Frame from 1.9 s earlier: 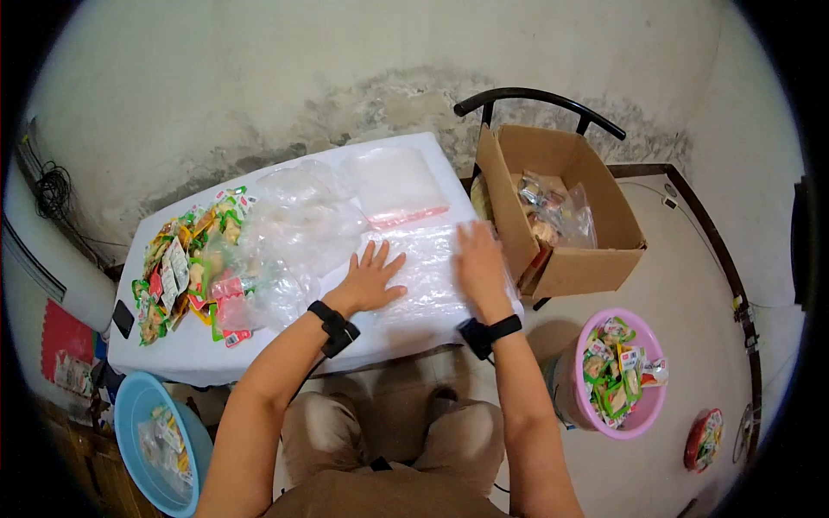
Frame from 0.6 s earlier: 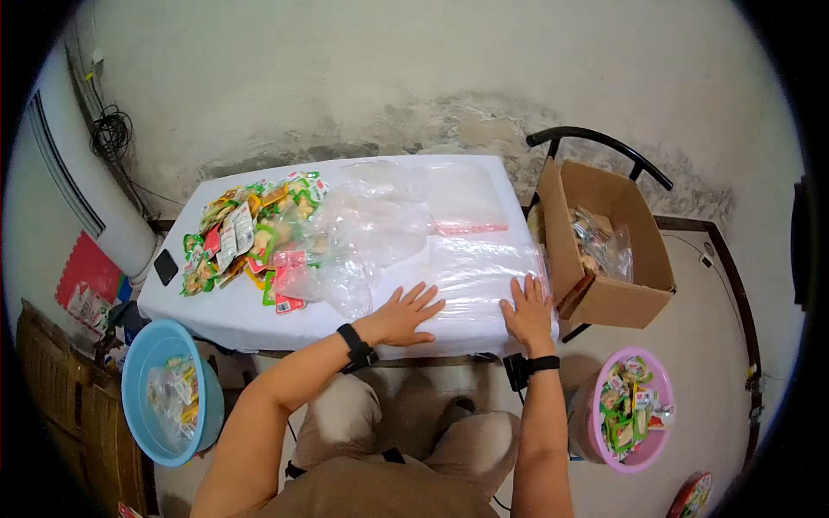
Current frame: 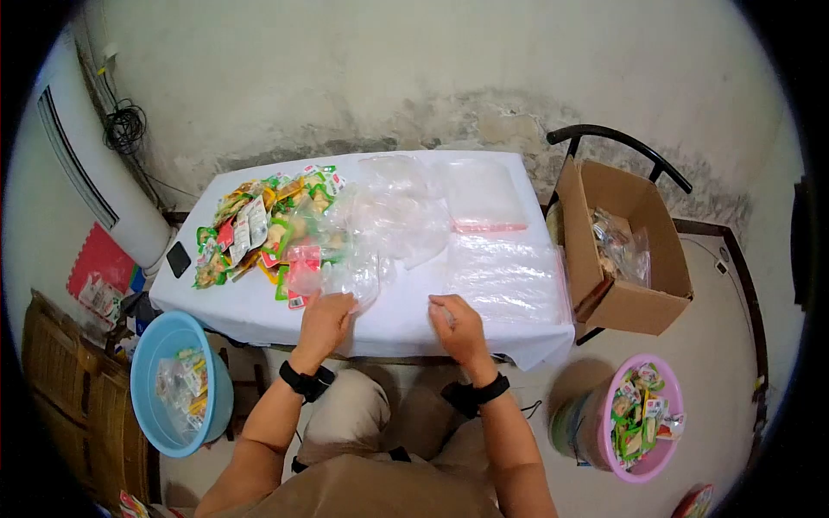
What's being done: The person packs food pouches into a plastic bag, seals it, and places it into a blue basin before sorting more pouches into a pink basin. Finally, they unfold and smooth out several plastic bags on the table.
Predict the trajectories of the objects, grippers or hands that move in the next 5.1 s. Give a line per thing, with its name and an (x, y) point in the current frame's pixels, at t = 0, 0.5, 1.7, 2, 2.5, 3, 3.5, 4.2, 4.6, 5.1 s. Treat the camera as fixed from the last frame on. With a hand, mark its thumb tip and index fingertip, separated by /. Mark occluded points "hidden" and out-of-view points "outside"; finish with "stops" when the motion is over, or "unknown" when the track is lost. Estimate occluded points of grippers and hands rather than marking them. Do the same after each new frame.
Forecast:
clear plastic zip bag: (345, 276) (389, 305) (431, 297) (436, 286) (445, 279) (414, 269) (416, 274) (414, 282) (449, 273) (506, 279)
left hand: (348, 315)/(354, 300) (378, 311)/(368, 270) (401, 266)/(399, 245) (379, 231)/(390, 233) (387, 257)/(400, 260) (371, 250)/(387, 250) (366, 251)/(385, 248) (379, 315)/(350, 268) (383, 301)/(383, 258) (454, 281)/(458, 254)
right hand: (433, 306)/(435, 299) (416, 310)/(410, 294) (483, 290)/(472, 280) (502, 280)/(492, 278) (518, 273)/(515, 268) (456, 290)/(467, 278) (451, 295)/(456, 287) (470, 296)/(475, 271) (514, 290)/(511, 266) (557, 297)/(556, 278)

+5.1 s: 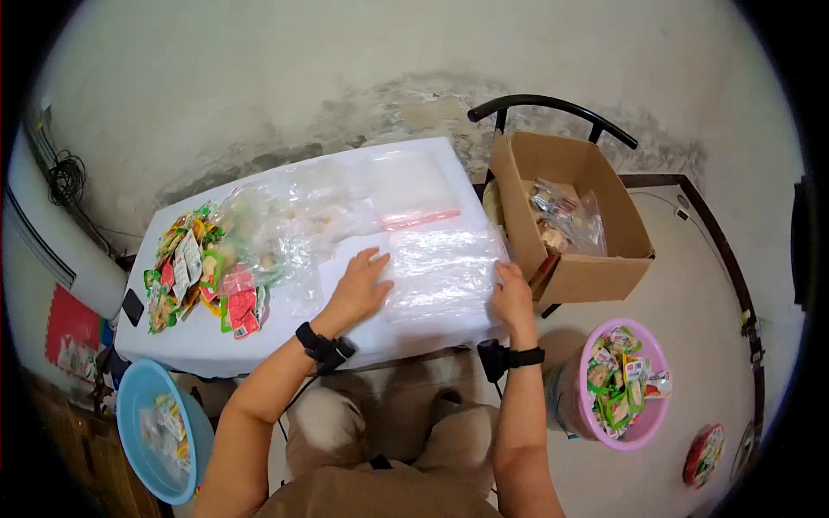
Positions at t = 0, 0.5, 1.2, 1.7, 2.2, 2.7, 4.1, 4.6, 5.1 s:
clear plastic zip bag: hidden (321, 212) (321, 212) (321, 212) (321, 209) (331, 213) (397, 281) (390, 302) (382, 341)
left hand: (387, 284)/(386, 255) (420, 290)/(418, 253) (423, 291)/(420, 253) (395, 340)/(397, 298) (302, 186)/(304, 179) (317, 248)/(318, 222) (346, 278)/(349, 266) (322, 275)/(330, 268) (366, 307)/(374, 310)
right hand: (501, 281)/(497, 261) (477, 261)/(481, 249) (463, 289)/(467, 263) (457, 290)/(467, 261) (404, 288)/(409, 271) (396, 292)/(395, 270) (466, 274)/(453, 276) (471, 275)/(463, 272) (397, 308)/(395, 292)

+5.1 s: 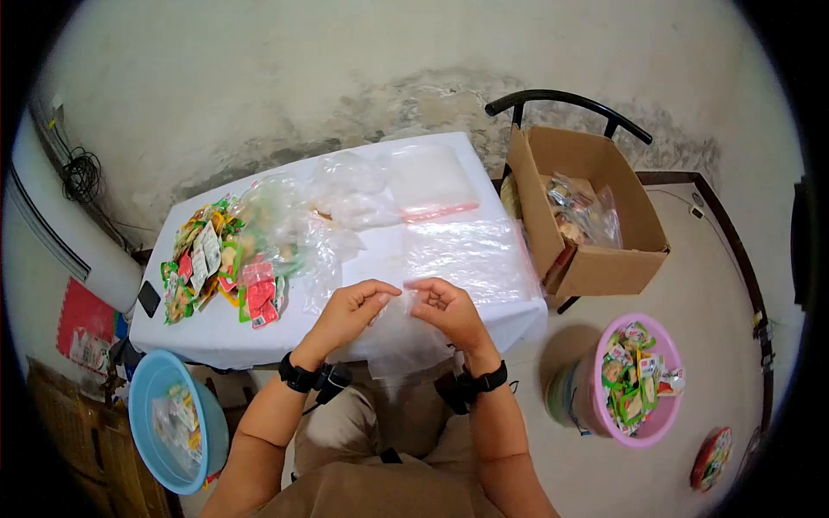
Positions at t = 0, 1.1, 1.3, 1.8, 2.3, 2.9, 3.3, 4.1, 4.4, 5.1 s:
clear plastic zip bag: (402, 330) (368, 287) (359, 287) (398, 257) (468, 260) stops
clear plastic zip bag: (323, 259) (323, 259) (323, 259) (323, 259) (323, 259) (323, 259) (323, 259) (323, 259) (312, 258) (381, 285)
left hand: (387, 295)/(395, 298) (312, 241)/(325, 238) (283, 235)/(296, 226) (320, 259)/(331, 254) (433, 260)/(441, 238) (443, 279)/(446, 244) (445, 279)/(446, 245) (435, 317)/(435, 279) (338, 285)/(307, 257) (334, 302)/(356, 284)
right hand: (417, 296)/(416, 280) (435, 306)/(428, 282) (438, 282)/(415, 272) (482, 248)/(472, 252) (516, 243)/(518, 250) (498, 240)/(505, 231) (482, 242)/(494, 223) (479, 278)/(488, 251) (478, 274)/(492, 248) (454, 249)/(409, 255)

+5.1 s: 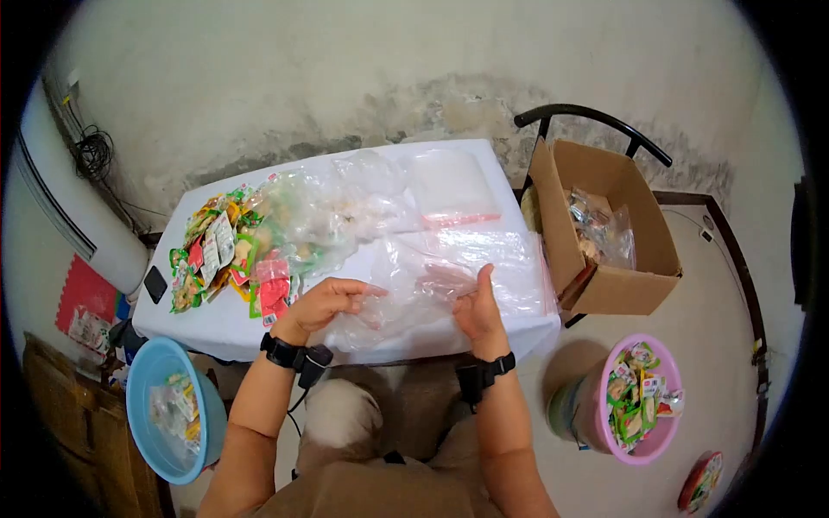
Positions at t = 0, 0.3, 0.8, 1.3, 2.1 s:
clear plastic zip bag: (404, 293) (416, 297) (415, 262) (441, 274) (444, 286)
left hand: (355, 307)/(378, 290) (361, 302)/(390, 296) (349, 233)/(376, 224) (384, 257)/(390, 254) (377, 241)/(399, 237)
right hand: (480, 261)/(434, 263) (524, 273)/(464, 269) (475, 270)/(462, 269) (519, 264)/(498, 266) (510, 270)/(500, 273)

